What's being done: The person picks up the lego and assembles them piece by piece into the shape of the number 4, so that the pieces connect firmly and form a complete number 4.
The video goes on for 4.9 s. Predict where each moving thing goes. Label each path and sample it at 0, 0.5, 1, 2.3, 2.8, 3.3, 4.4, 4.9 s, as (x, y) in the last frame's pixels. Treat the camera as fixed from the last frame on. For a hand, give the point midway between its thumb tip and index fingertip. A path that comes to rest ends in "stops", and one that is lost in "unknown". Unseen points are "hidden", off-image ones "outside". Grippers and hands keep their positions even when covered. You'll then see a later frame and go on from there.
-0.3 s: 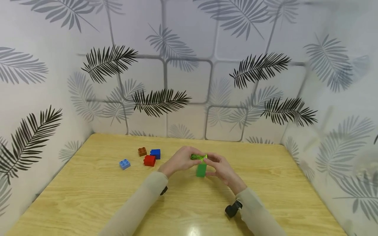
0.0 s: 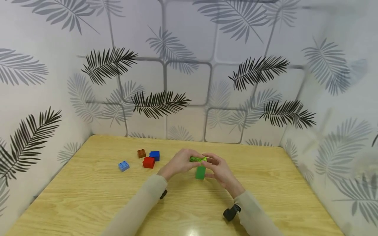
dark blue brick: (155, 155) (155, 155) (155, 155) (155, 155) (156, 154) (158, 155) (173, 141) (187, 149)
left hand: (203, 158) (203, 158) (196, 153) (164, 146) (162, 150) (165, 148) (178, 138) (189, 146)

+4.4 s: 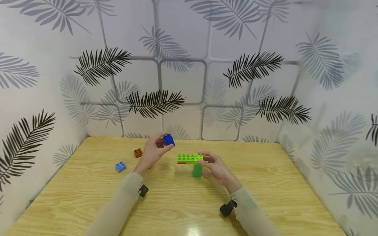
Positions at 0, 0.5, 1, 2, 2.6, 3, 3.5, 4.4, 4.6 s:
dark blue brick: (169, 140) (183, 148) (190, 151) (198, 153) stops
left hand: (174, 137) (186, 144) (191, 146) (199, 149) (200, 150) (200, 151) (199, 151) (176, 150) (171, 149)

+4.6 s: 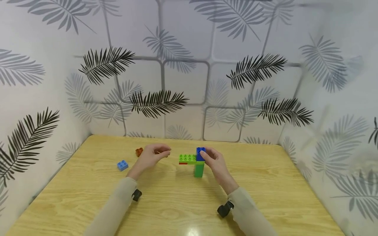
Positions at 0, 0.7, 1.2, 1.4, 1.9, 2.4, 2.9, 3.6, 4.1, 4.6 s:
red brick: hidden (148, 162) (148, 162) (148, 162) (152, 162) (159, 158) (168, 153) (181, 152) (183, 154) (183, 154)
left hand: (173, 149) (156, 154) (154, 159) (153, 160) (157, 158) (165, 154) (174, 148) (184, 149) (187, 151) (186, 153)

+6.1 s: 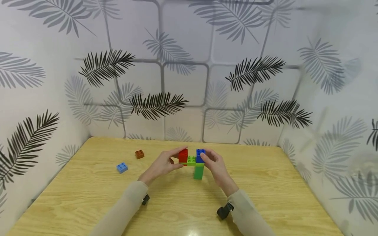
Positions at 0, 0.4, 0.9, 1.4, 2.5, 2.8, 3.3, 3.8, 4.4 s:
brown brick: (139, 154) (139, 154) (139, 154) hidden (142, 154) (145, 156) (150, 156) (157, 150) (166, 142)
left hand: (187, 153) (184, 152) (170, 147) (154, 144) (148, 151) (149, 153) (155, 152) (163, 145) (171, 140)

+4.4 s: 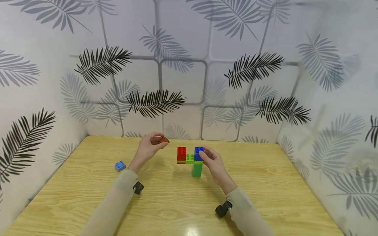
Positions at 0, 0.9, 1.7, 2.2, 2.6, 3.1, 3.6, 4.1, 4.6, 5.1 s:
brown brick: (164, 140) (181, 142) (198, 146) stops
left hand: (170, 138) (183, 139) (199, 144) (200, 145) (201, 146) (201, 148) (195, 146) (180, 144) (167, 148) (155, 150)

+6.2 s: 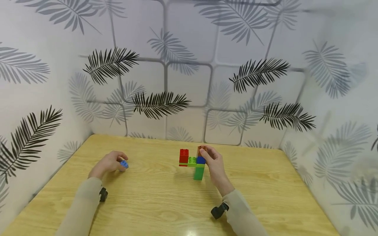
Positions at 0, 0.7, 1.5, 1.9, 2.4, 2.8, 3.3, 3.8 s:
light blue brick: (124, 164) (126, 157) (131, 144) (136, 140) (148, 139) (161, 143) (173, 146) (180, 147)
left hand: (133, 161) (133, 153) (137, 139) (142, 137) (152, 137) (164, 141) (175, 144) (182, 146)

